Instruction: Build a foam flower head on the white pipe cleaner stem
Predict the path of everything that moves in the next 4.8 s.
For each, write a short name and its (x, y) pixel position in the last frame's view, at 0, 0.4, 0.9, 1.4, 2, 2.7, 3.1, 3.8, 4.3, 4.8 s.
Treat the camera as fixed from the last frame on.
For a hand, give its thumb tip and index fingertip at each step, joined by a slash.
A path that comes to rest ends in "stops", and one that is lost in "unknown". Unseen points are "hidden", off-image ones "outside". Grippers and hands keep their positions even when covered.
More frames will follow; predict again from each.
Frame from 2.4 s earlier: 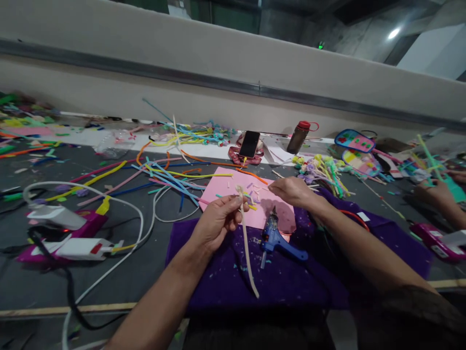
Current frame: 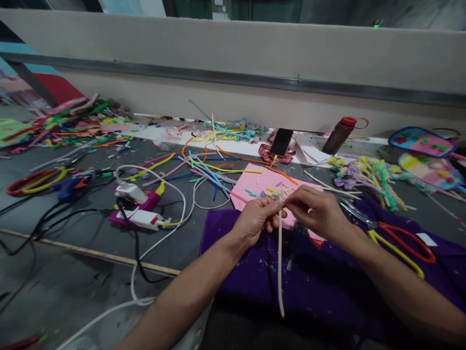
white pipe cleaner stem with flower head: (280, 253) (279, 253) (279, 258) (281, 257) (249, 255) (243, 245) (242, 247) (242, 247) (250, 246) (260, 238)
left hand: (284, 201)/(286, 214) (285, 202)/(286, 215) (286, 204)/(286, 214) (285, 202)/(285, 212) (285, 207)/(287, 212) (293, 217)/(291, 226) (292, 219)/(293, 228) (291, 217)/(291, 226) (289, 205)/(289, 214) (282, 199)/(284, 206)
right hand: (291, 206)/(287, 208) (289, 207)/(289, 210) (290, 205)/(291, 208) (290, 202)/(291, 205) (302, 196)/(299, 197) (300, 207)/(300, 209) (301, 212)/(299, 213) (301, 212)/(296, 213) (304, 190)/(294, 190) (299, 196)/(294, 191)

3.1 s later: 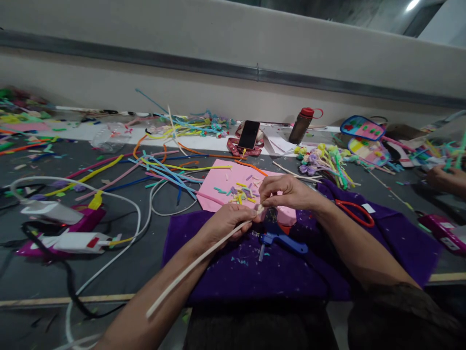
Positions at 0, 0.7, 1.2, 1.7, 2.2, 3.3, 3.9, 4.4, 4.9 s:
white pipe cleaner stem with flower head: (205, 255) (205, 254) (213, 252) (224, 241) (229, 242) (240, 230) (241, 233) (241, 236) (246, 244)
left hand: (258, 214)/(259, 223) (256, 212)/(258, 221) (252, 201)/(254, 210) (244, 196)/(248, 203) (242, 194)/(247, 199) (238, 191)/(238, 195) (238, 192)/(239, 196) (241, 194)/(241, 202) (245, 197)/(248, 203)
right hand: (264, 206)/(263, 208) (265, 206)/(260, 208) (266, 184)/(258, 184) (262, 190)/(257, 186) (257, 199)/(257, 202) (273, 173)/(273, 176) (275, 175)/(274, 177) (268, 182)/(268, 181) (267, 184)/(262, 184)

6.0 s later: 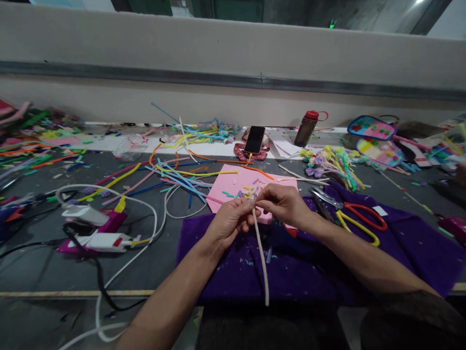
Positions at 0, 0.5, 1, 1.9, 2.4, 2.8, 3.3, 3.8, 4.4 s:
blue hot glue gun: (280, 238) (280, 238) (280, 238) (280, 238) (280, 238) (278, 232) (318, 208) (305, 208) (299, 219)
left hand: (256, 201)/(259, 210) (256, 200)/(257, 214) (258, 201)/(257, 213) (254, 200)/(256, 213) (256, 200)/(258, 211) (262, 207)/(264, 213) (263, 209)/(263, 216) (261, 203)/(258, 213) (259, 207)/(255, 214)
right hand: (259, 203)/(258, 205) (257, 205)/(259, 205) (264, 201)/(265, 202) (264, 193)/(259, 192) (268, 193)/(263, 198) (288, 250)/(293, 233) (320, 215)/(308, 216) (308, 221)/(289, 225) (300, 235)/(300, 249)

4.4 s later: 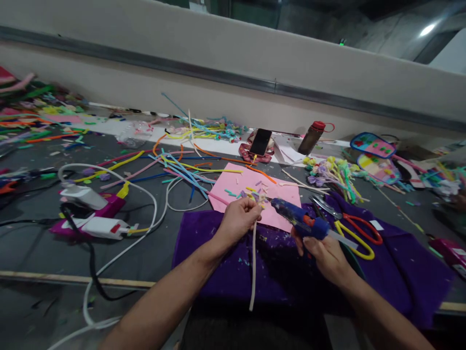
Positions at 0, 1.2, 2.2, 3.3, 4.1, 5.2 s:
white pipe cleaner stem with flower head: (254, 251) (254, 252) (253, 253) (246, 258) (229, 256) (228, 258)
blue hot glue gun: (304, 223) (298, 226) (299, 230) (282, 236) stops
left hand: (264, 207)/(259, 214) (264, 209)/(259, 215) (264, 210)/(259, 216) (266, 209)/(263, 224) (270, 221)/(262, 228) (269, 223)/(263, 229)
right hand: (303, 239)/(301, 254) (298, 240)/(301, 256) (300, 245)/(304, 262) (274, 214)/(270, 212) (283, 214)/(278, 215) (280, 216)/(277, 218)

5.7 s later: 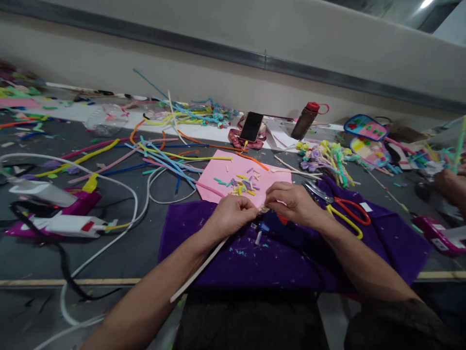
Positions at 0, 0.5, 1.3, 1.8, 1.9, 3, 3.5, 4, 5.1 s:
white pipe cleaner stem with flower head: (216, 250) (208, 243) (210, 241) (236, 231) (235, 229) (263, 236) (262, 237) (262, 239) (269, 234)
left hand: (258, 213)/(255, 218) (254, 202)/(251, 213) (258, 208)/(257, 217) (249, 188)/(251, 189) (243, 184)/(246, 186) (245, 189)/(250, 189) (247, 190)/(249, 191) (249, 190)/(252, 189) (247, 185)/(245, 201)
right hand: (270, 204)/(265, 208) (281, 186)/(270, 180) (263, 218)/(258, 201) (272, 193)/(269, 189) (262, 199)/(259, 198) (246, 200)/(248, 209) (245, 202)/(249, 211) (244, 203)/(250, 213) (261, 186)/(255, 194)

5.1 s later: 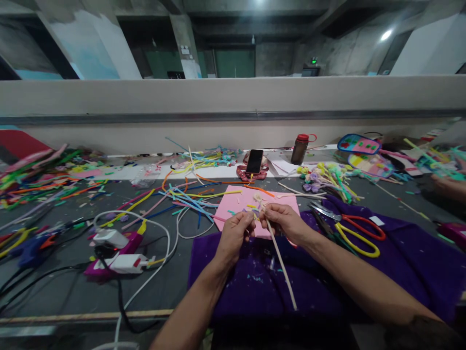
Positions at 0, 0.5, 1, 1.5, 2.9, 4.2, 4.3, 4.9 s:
white pipe cleaner stem with flower head: (278, 253) (276, 252) (278, 260) (283, 269) outside outside outside outside
scissors with red and yellow handles: (344, 225) (344, 225) (344, 225) (344, 225) (344, 223) (328, 330) (324, 345) (333, 290)
left hand: (255, 213)/(255, 226) (249, 212)/(248, 215) (244, 210)/(245, 214) (254, 221)/(257, 217) (285, 338)/(277, 329) (269, 324)/(261, 327) (272, 327)/(264, 330) (277, 320)/(279, 327)
right hand: (266, 212)/(263, 219) (264, 214)/(262, 222) (260, 225)/(261, 235) (265, 222)/(261, 233) (364, 238)/(354, 221) outside/(309, 303) outside/(305, 302) (317, 328)/(313, 272)

